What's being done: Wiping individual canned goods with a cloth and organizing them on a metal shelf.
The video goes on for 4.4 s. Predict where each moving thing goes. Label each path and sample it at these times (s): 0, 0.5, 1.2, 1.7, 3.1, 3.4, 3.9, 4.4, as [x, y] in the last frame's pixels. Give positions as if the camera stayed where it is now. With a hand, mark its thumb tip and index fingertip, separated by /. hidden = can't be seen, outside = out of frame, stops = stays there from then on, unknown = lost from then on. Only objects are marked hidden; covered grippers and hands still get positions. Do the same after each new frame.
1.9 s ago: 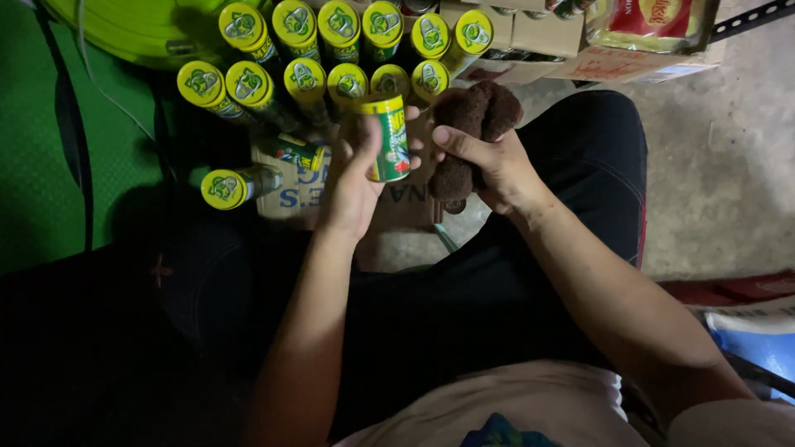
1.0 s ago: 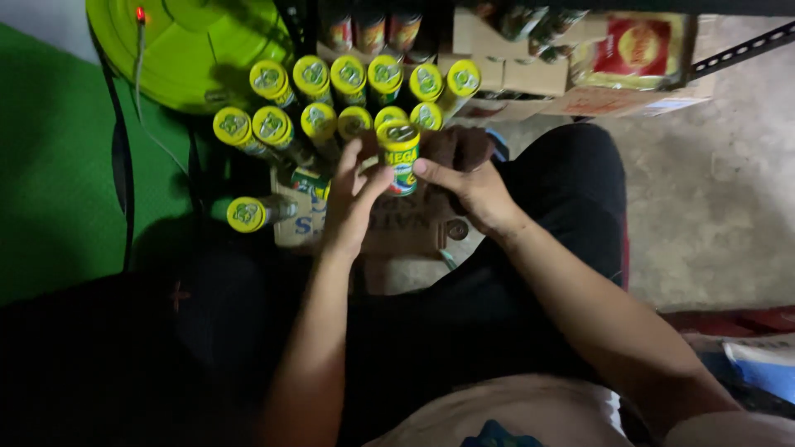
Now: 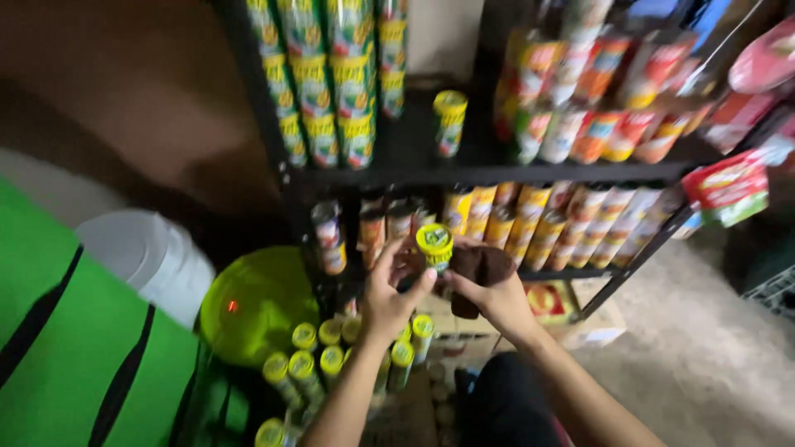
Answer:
green Mega sardines can: [435, 250] [483, 106] [457, 81] [459, 73] hidden hidden hidden hidden
green Mega sardines can: [328, 421] [328, 421] [328, 421] [328, 421] [328, 421] [300, 415] [337, 429] [370, 394]
brown cloth: [478, 273] [517, 129] [488, 102] [491, 108] [360, 412] [368, 420] [374, 419] [400, 385]
left hand: [442, 275]/[417, 238] [480, 132]/[460, 97] [453, 110]/[435, 82] [446, 142]/[426, 110] [344, 443]/[335, 424] [335, 428]/[323, 414] [353, 431]/[335, 431] [377, 374]/[377, 376]
right hand: [430, 276]/[448, 248] [465, 144]/[486, 107] [450, 108]/[459, 99] [464, 111]/[473, 104] [354, 428]/[381, 427] [358, 437]/[386, 434] [368, 425]/[391, 434] [370, 372]/[385, 393]

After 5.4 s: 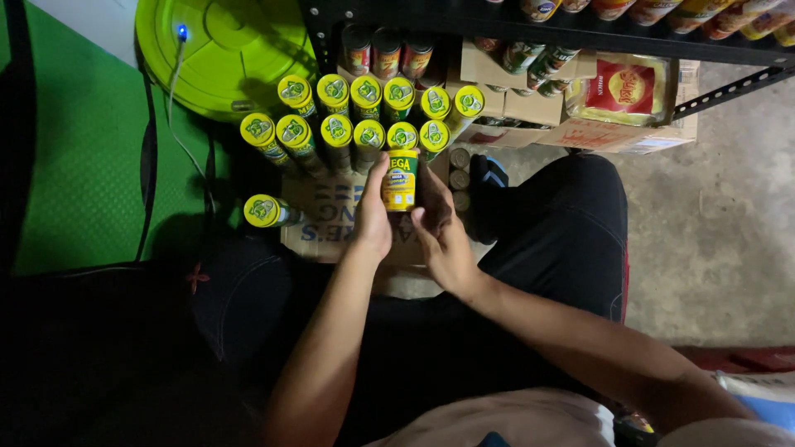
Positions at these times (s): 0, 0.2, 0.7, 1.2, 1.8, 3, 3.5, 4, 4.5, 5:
brown cloth: [430, 199] [417, 208] [426, 188] [426, 184] [407, 185] [388, 183] [400, 177] [393, 185] stops
left hand: [386, 150]/[392, 155] [377, 154]/[391, 162] [386, 160]/[396, 162] [390, 170]/[409, 174] [380, 149]/[401, 157] [371, 153]/[391, 157] [371, 156]/[399, 163] [371, 157]/[391, 154] [375, 163]/[406, 162] [366, 160]/[392, 158]
right hand: [410, 208]/[417, 166] [405, 231]/[414, 177] [417, 216]/[421, 162] [420, 207]/[420, 158] [405, 196]/[400, 148] [394, 212]/[386, 163] [404, 195]/[396, 147] [397, 201]/[388, 151] [397, 208]/[382, 153] [393, 206]/[398, 147]

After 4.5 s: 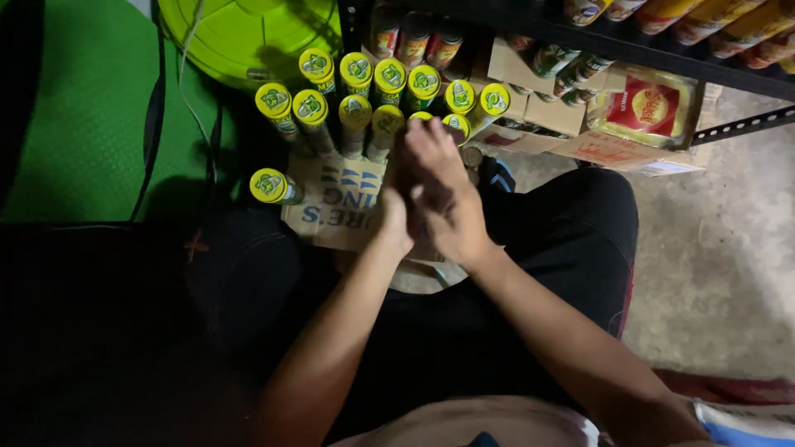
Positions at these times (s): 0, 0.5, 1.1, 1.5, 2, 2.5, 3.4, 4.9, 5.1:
green Mega sardines can: hidden hidden [385, 144] [397, 149] [405, 148] [408, 140] [402, 164] [399, 161] [386, 131]
brown cloth: [410, 171] [412, 169] [448, 171] [450, 179] [469, 164] [461, 172] [447, 178] [447, 177] [430, 199]
left hand: [390, 148]/[418, 152] [381, 143]/[405, 147] [377, 117]/[387, 130] [397, 137]/[403, 150] [416, 138]/[413, 143] [433, 156]/[414, 106] [405, 193]/[416, 142] [402, 184]/[414, 133] [408, 164]/[392, 102]
right hand: [412, 193]/[407, 134] [411, 189]/[426, 129] [445, 152]/[460, 146] [437, 179]/[434, 165] [446, 153]/[451, 160] [464, 153]/[466, 144] [446, 197]/[429, 162] [429, 176]/[432, 164] [431, 212]/[419, 189]

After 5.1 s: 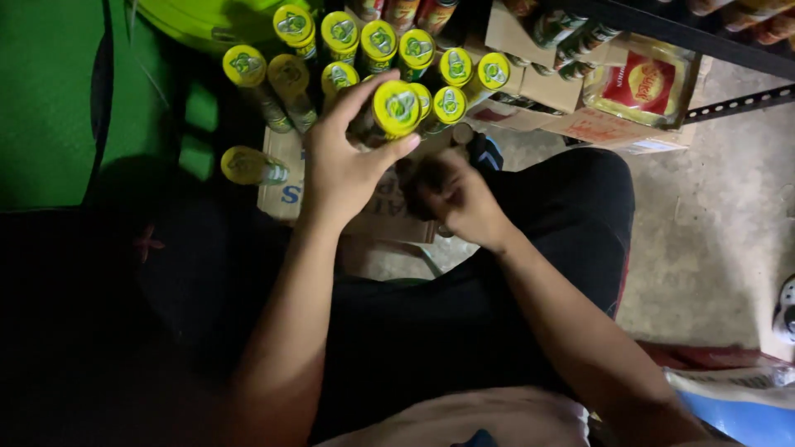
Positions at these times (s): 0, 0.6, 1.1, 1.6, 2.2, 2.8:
green Mega sardines can: [389, 113] [398, 107] [431, 127] [492, 120] hidden hidden
brown cloth: [430, 184] [405, 195] [423, 205] [423, 205] hidden hidden
left hand: [412, 150]/[396, 81] [379, 99]/[391, 87] [407, 112]/[413, 82] [485, 143]/[451, 98] unknown
right hand: [433, 200]/[421, 176] [424, 178]/[422, 164] [444, 150]/[454, 118] [501, 144]/[507, 114] unknown

